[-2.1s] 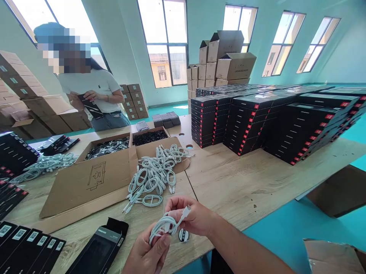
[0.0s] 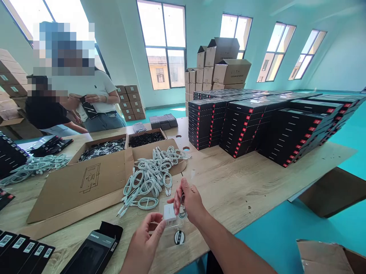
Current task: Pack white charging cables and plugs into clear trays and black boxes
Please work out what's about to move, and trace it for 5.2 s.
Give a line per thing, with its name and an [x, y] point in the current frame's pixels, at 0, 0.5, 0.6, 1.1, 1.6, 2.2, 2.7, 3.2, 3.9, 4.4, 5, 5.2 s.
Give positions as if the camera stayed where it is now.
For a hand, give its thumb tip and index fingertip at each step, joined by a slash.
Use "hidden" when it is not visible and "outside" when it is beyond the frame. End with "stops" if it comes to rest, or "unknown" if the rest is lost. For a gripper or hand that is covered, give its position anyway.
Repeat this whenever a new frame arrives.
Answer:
coiled white charging cable: [182, 207] [188, 202] [185, 203] [167, 223] [166, 223] [166, 219] [161, 219] [165, 217] [163, 220] [163, 224] [157, 228] [155, 230]
clear tray with white plug: [173, 223] [171, 215] [169, 208] [155, 211] [153, 213] [154, 209] [153, 210] [154, 208] [153, 208] [149, 216] [145, 219] [142, 220]
left hand: [168, 218]/[165, 221] [165, 226]/[159, 231] [165, 221]/[161, 218] [163, 220]/[156, 210] [162, 220]/[159, 212] [164, 213]/[158, 210] [165, 217]/[156, 209] [166, 220]/[157, 207] [164, 219]/[149, 209] [159, 218]/[155, 202] [154, 220]/[147, 204] [151, 222]/[145, 206]
right hand: [184, 175]/[179, 196] [190, 178]/[185, 187] [189, 181]/[180, 188] [168, 225]/[162, 200] [164, 214]/[162, 197] [169, 209]/[164, 199] [172, 228]/[163, 234] [175, 208]/[172, 211] [174, 205]/[168, 210] [166, 206]/[163, 198] [156, 206]/[155, 202] [154, 210]/[153, 206]

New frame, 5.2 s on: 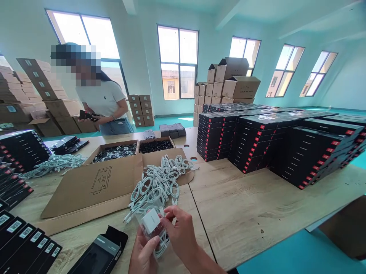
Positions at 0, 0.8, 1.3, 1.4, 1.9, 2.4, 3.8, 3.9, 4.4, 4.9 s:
coiled white charging cable: [162, 241] [162, 237] [164, 239] [164, 239] [163, 238] [156, 244] [155, 265] [156, 264] [154, 253] [159, 248]
clear tray with white plug: [153, 228] [151, 226] [154, 226] [154, 227] [153, 226] [147, 226] [148, 244] [150, 243] [147, 236] [150, 233]
left hand: [159, 231]/[153, 214] [157, 231]/[151, 212] [159, 231]/[153, 211] [159, 232]/[154, 212] [159, 228]/[153, 214] [155, 226]/[148, 213] [148, 249]/[148, 227] [148, 249]/[148, 227] [147, 242]/[145, 218] [152, 238]/[148, 215]
right hand: [162, 219]/[161, 215] [162, 209]/[162, 207] [160, 210]/[161, 207] [160, 210]/[160, 209] [164, 211]/[159, 215] [157, 216]/[151, 220] [166, 244]/[154, 220] [167, 244]/[155, 220] [164, 231]/[151, 215] [162, 226]/[155, 211]

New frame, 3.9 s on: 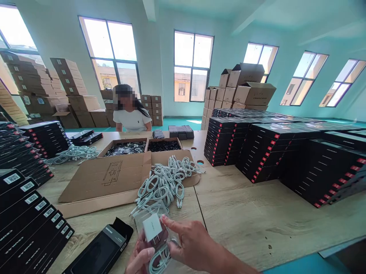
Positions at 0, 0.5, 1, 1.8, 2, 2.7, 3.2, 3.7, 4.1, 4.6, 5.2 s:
coiled white charging cable: [160, 260] [158, 248] [163, 244] [160, 256] [169, 261] [165, 211] [156, 215] [149, 233] hidden hidden hidden
clear tray with white plug: [154, 238] [152, 230] [155, 228] [157, 235] [169, 237] [177, 203] [165, 205] [152, 216] [142, 238] [144, 240] [143, 248]
black windowed retail box: [103, 249] [103, 249] [103, 249] [103, 249] [103, 249] [130, 233] [126, 237] [149, 233] [143, 233] [145, 237] [142, 241]
left hand: [153, 243]/[153, 222] [152, 237]/[151, 213] [157, 233]/[154, 211] [156, 241]/[164, 218] [159, 243]/[165, 219] [131, 243]/[134, 211] [148, 232]/[143, 200] [161, 230]/[138, 202] [144, 229]/[117, 205] [132, 233]/[132, 232] [126, 249]/[135, 235]
right hand: [171, 242]/[161, 217] [169, 228]/[157, 211] [167, 223]/[161, 208] [172, 224]/[170, 200] [180, 209]/[174, 203] [193, 201]/[192, 191] [179, 205]/[178, 187] [157, 227]/[148, 204] [157, 201]/[143, 203] [158, 226]/[156, 222] [156, 241]/[147, 234]

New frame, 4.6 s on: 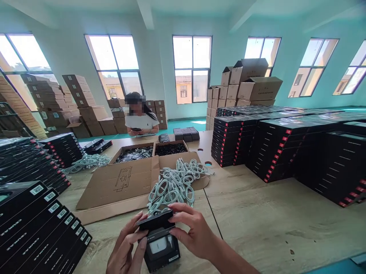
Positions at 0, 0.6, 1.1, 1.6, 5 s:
clear tray with white plug: [160, 245] [160, 253] [161, 254] [167, 236] [196, 196]
black windowed retail box: [160, 242] [158, 247] [159, 248] [169, 253] [207, 207]
left hand: [147, 237]/[147, 237] [142, 254]/[151, 240] [144, 248]/[153, 240] [153, 220]/[151, 206] unknown
right hand: [172, 231]/[170, 227] [172, 247]/[162, 240] [173, 246]/[163, 238] [178, 209]/[172, 205] [209, 224]/[202, 222]

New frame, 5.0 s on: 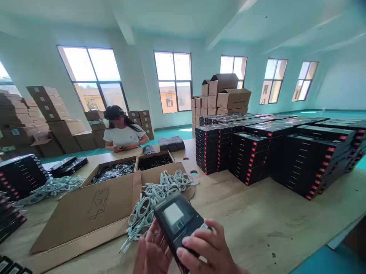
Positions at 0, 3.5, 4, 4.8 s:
coiled white charging cable: hidden [172, 244] [179, 253] [166, 249]
right hand: [189, 248]/[181, 247] [178, 228]/[174, 241] [176, 214]/[172, 245] [174, 226]/[170, 231]

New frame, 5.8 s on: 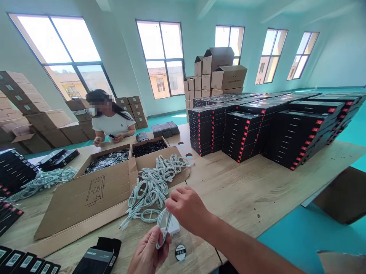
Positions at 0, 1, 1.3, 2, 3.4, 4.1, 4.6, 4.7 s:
coiled white charging cable: [164, 227] [169, 225] [184, 216] [182, 216] [160, 240] [161, 237] [157, 243] [159, 244]
clear tray with white plug: [177, 239] [177, 239] [177, 237] [172, 240] [147, 229] [150, 228] [142, 235] [144, 234]
left hand: [161, 228]/[161, 241] [165, 222]/[173, 225] [171, 229]/[168, 239] [162, 251]/[158, 254] [157, 236]/[155, 227] [160, 236]/[153, 227] [149, 238]/[149, 223] [151, 238]/[150, 222]
right hand: [170, 204]/[171, 209] [163, 203]/[159, 205] [183, 179]/[183, 202] [180, 189]/[176, 207] [161, 234]/[159, 221] [161, 226]/[159, 221] [169, 230]/[166, 219] [168, 228]/[169, 221]

